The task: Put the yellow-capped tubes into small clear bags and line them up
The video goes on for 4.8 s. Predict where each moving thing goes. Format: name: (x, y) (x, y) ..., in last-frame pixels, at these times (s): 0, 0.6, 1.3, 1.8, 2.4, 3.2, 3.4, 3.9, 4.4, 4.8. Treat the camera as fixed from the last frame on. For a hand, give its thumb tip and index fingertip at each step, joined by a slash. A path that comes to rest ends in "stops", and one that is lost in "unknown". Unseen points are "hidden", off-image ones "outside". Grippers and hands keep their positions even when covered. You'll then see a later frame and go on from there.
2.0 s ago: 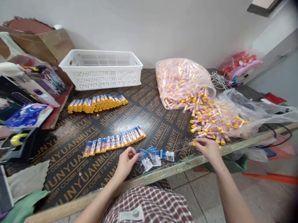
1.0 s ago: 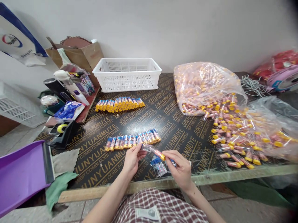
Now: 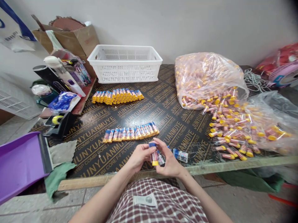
yellow-capped pink tube: (154, 157) (156, 157) (155, 156) (135, 132) hidden hidden hidden hidden hidden hidden
small clear bag with blue top: (154, 152) (154, 152) (154, 152) (134, 130) hidden hidden hidden hidden hidden hidden
yellow-capped pink tube: hidden hidden hidden hidden (214, 134) (194, 147) (192, 150) (193, 143) (162, 146) (153, 148)
small clear bag with blue top: hidden hidden hidden hidden (155, 150) (155, 150) (155, 150) (150, 144) (146, 140) (147, 142)
left hand: (156, 148)/(157, 151) (159, 151)/(159, 151) (158, 150)/(159, 150) (140, 129)/(133, 125) (153, 153)/(151, 152) (150, 152)/(149, 154) (154, 152)/(149, 154) (152, 144)/(150, 144) (143, 136)/(143, 140) (148, 139)/(146, 138)
right hand: (159, 164)/(154, 140) (160, 164)/(156, 141) (159, 163)/(157, 139) (169, 149)/(174, 131) (212, 138)/(213, 130) (193, 148)/(193, 142) (192, 153)/(190, 144) (191, 145)/(189, 141) (163, 152)/(164, 148) (156, 156)/(154, 149)

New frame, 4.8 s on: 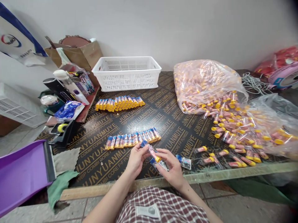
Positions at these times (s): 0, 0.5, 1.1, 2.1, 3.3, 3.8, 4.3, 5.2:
yellow-capped pink tube: (154, 154) (157, 163) (157, 163) hidden hidden hidden hidden hidden
small clear bag with blue top: (149, 149) (155, 158) (156, 158) hidden hidden hidden hidden hidden
yellow-capped pink tube: (201, 149) (201, 149) (201, 149) (200, 150) (164, 147) (157, 151) (157, 161) (161, 166)
small clear bag with blue top: hidden hidden hidden (156, 158) (146, 144) (145, 146) (154, 154) (159, 160)
left hand: (149, 145)/(148, 144) (158, 155)/(160, 158) (159, 156)/(160, 158) (155, 160)/(151, 160) (145, 141)/(143, 143) (143, 140)/(143, 144) (157, 153)/(158, 151) (163, 162)/(164, 160)
right hand: (158, 163)/(156, 155) (161, 169)/(158, 146) (160, 170)/(158, 147) (205, 149)/(198, 144) (170, 157)/(168, 149) (165, 160)/(161, 152) (164, 165)/(161, 147) (164, 173)/(161, 147)

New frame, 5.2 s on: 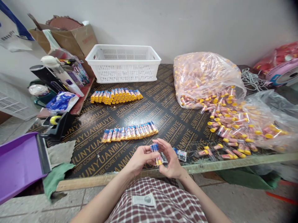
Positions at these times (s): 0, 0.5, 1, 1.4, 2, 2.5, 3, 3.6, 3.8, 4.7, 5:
yellow-capped pink tube: (158, 158) (130, 134) (131, 133) hidden hidden hidden hidden hidden hidden hidden hidden
small clear bag with blue top: (156, 152) (130, 131) (131, 130) hidden hidden hidden hidden hidden hidden hidden hidden
yellow-capped pink tube: (203, 152) (203, 152) (201, 151) (200, 150) (171, 143) (157, 142) (150, 145) (155, 157) (156, 157) (156, 158) (129, 136)
small clear bag with blue top: hidden hidden hidden (152, 150) (151, 149) (143, 139) (145, 140) (154, 151) (154, 152) (154, 151) (129, 132)
left hand: (160, 154)/(160, 153) (136, 133)/(133, 135) (136, 135)/(132, 136) (149, 150)/(146, 151) (149, 149)/(146, 150) (139, 134)/(139, 137) (140, 135)/(142, 138) (157, 150)/(157, 152) (157, 150)/(158, 152) (157, 151)/(157, 152) (133, 133)/(131, 136)
right hand: (160, 165)/(159, 140) (162, 155)/(170, 133) (192, 145)/(190, 135) (201, 150)/(198, 149) (170, 144)/(170, 141) (163, 150)/(161, 144) (158, 154)/(153, 147) (159, 163)/(157, 140) (159, 164)/(158, 140) (157, 163)/(159, 139) (164, 152)/(172, 132)

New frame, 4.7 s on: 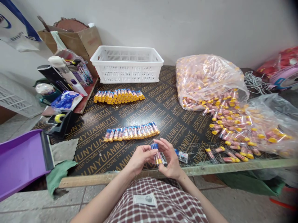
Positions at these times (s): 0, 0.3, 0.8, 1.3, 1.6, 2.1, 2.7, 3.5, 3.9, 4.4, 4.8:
yellow-capped pink tube: (158, 158) (132, 136) (128, 133) hidden hidden hidden hidden hidden hidden hidden hidden
small clear bag with blue top: (156, 151) (132, 132) (128, 130) hidden hidden hidden hidden hidden hidden hidden hidden
yellow-capped pink tube: (210, 154) (210, 154) (210, 154) (210, 151) (202, 143) (161, 141) (151, 146) (158, 157) (158, 157) (118, 134) (124, 133)
small clear bag with blue top: hidden hidden hidden (154, 150) (154, 150) (145, 138) (145, 140) (156, 152) (156, 151) (118, 130) (124, 131)
left hand: (159, 151)/(159, 153) (136, 133)/(133, 136) (134, 132)/(131, 134) (150, 151)/(150, 153) (151, 152)/(150, 153) (145, 138)/(143, 138) (142, 136)/(143, 137) (159, 153)/(159, 155) (159, 153)/(159, 154) (124, 131)/(119, 132) (130, 132)/(127, 135)
right hand: (159, 164)/(161, 140) (166, 153)/(174, 133) (185, 144)/(190, 133) (207, 150)/(208, 147) (197, 142)/(200, 134) (167, 149)/(166, 144) (160, 154)/(156, 149) (160, 164)/(160, 141) (160, 163)/(161, 140) (171, 150)/(178, 132) (185, 144)/(190, 134)

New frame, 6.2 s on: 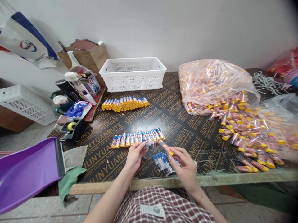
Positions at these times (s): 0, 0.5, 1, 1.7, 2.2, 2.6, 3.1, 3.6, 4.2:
yellow-capped pink tube: (166, 149) (158, 152) (158, 162) (162, 165) (129, 142) (116, 141) hidden hidden hidden
small clear bag with blue top: (149, 144) (149, 146) (156, 156) (161, 159) (130, 139) (115, 138) hidden hidden hidden
yellow-capped pink tube: hidden hidden hidden hidden hidden hidden (238, 155) (225, 157) (181, 146)
small clear bag with blue top: hidden hidden hidden hidden hidden hidden (160, 163) (160, 163) (157, 148)
left hand: (147, 142)/(145, 144) (144, 141)/(145, 144) (158, 152)/(159, 153) (165, 160)/(163, 161) (135, 140)/(130, 141) (123, 135)/(120, 137) (156, 157)/(153, 159) (155, 157)/(152, 160) (157, 149)/(152, 145)
right hand: (172, 157)/(169, 149) (166, 161)/(161, 153) (164, 167)/(161, 148) (166, 173)/(164, 148) (174, 158)/(182, 138) (188, 153)/(194, 138) (232, 157)/(231, 151) (223, 158)/(224, 158) (184, 152)/(183, 148)

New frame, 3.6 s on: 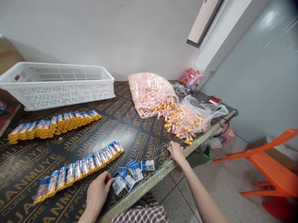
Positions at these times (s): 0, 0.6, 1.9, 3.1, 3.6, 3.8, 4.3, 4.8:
yellow-capped pink tube: (170, 146) (133, 154) (117, 167) (118, 165) (109, 174) (110, 182) (117, 185) (117, 185)
small clear bag with blue top: (118, 183) (109, 167) (97, 169) (97, 170) (101, 170) (105, 174) (114, 179) (115, 179)
left hand: (113, 178)/(110, 183) (109, 170)/(105, 166) (94, 165)/(95, 168) (91, 167)/(94, 170) (100, 168)/(101, 165) (104, 170)/(107, 170) (117, 179)/(120, 178) (118, 180)/(121, 178)
right hand: (169, 147)/(170, 146) (137, 159)/(135, 155) (125, 174)/(120, 166) (125, 172)/(121, 164) (118, 182)/(110, 176) (117, 187)/(109, 179) (123, 190)/(114, 166) (122, 190)/(116, 165)

